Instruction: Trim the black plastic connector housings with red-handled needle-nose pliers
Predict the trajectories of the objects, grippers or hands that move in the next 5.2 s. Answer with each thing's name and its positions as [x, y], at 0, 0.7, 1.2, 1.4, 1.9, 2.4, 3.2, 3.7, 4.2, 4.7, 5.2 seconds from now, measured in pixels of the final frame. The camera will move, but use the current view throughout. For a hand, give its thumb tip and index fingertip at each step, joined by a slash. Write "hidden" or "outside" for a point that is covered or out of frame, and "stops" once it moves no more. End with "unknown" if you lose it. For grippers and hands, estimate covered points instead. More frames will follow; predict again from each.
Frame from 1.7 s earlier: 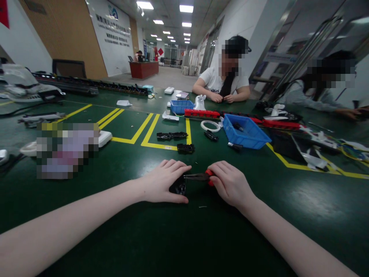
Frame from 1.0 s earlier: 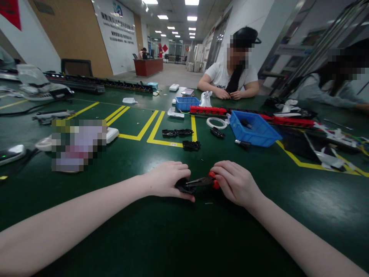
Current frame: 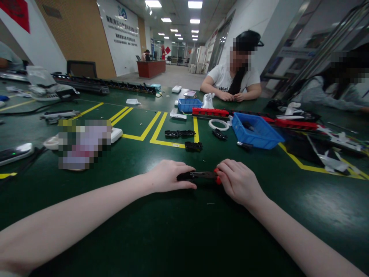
left hand: [196, 187]/[196, 172] [197, 183]/[195, 169] [196, 182]/[195, 168] [196, 182]/[195, 170] [197, 184]/[194, 179] [196, 192]/[196, 184] [196, 190]/[198, 176] [195, 191]/[199, 174] [195, 190]/[198, 174] [197, 191]/[198, 180] [197, 192]/[199, 180]
right hand: [218, 171]/[217, 172] [220, 169]/[217, 170] [220, 168]/[218, 173] [217, 172]/[218, 174] [215, 178]/[217, 174] [218, 179]/[218, 176] stops

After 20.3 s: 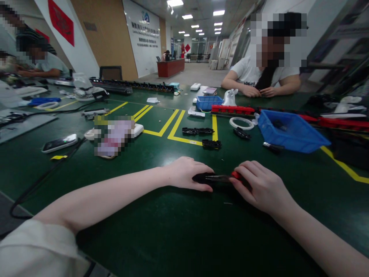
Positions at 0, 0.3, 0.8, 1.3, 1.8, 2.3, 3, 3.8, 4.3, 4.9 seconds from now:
red-handled needle-nose pliers: [234, 178] [232, 178] [231, 177] [237, 174] [237, 170] [239, 174] [244, 176] [257, 173] [253, 197] [247, 196]
black plastic connector housing: [203, 178] [203, 179] [203, 179] [206, 180] [207, 183] [208, 185] [208, 184] [204, 183] [203, 184] [202, 186]
left hand: [211, 191]/[214, 175] [211, 191]/[215, 174] [212, 192]/[212, 177] [211, 191]/[214, 177] [212, 192]/[217, 178] [211, 195]/[217, 182] [209, 191]/[217, 180] [202, 186]/[215, 186] [207, 203]/[222, 167] [208, 197]/[219, 176]
right hand: [231, 178]/[235, 176] [231, 177]/[234, 177] [230, 176]/[234, 175] [238, 171]/[238, 170] [236, 166]/[241, 170] [234, 178]/[239, 169] [251, 188]/[253, 171] [263, 184]/[270, 166] [266, 203]/[267, 182] [260, 205]/[261, 179]

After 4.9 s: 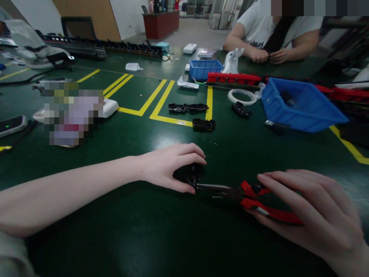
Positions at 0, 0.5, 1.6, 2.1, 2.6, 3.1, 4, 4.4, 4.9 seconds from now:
red-handled needle-nose pliers: [244, 195] [236, 192] [244, 175] [240, 173] stops
left hand: [193, 191]/[209, 165] [191, 192]/[209, 175] unknown
right hand: [255, 197]/[267, 174] [254, 197]/[254, 176] [255, 184]/[255, 159] [249, 185]/[250, 157] [198, 199]/[186, 183] [195, 191]/[182, 182] [204, 183]/[196, 184] [202, 180]/[197, 183] [198, 180]/[193, 182]

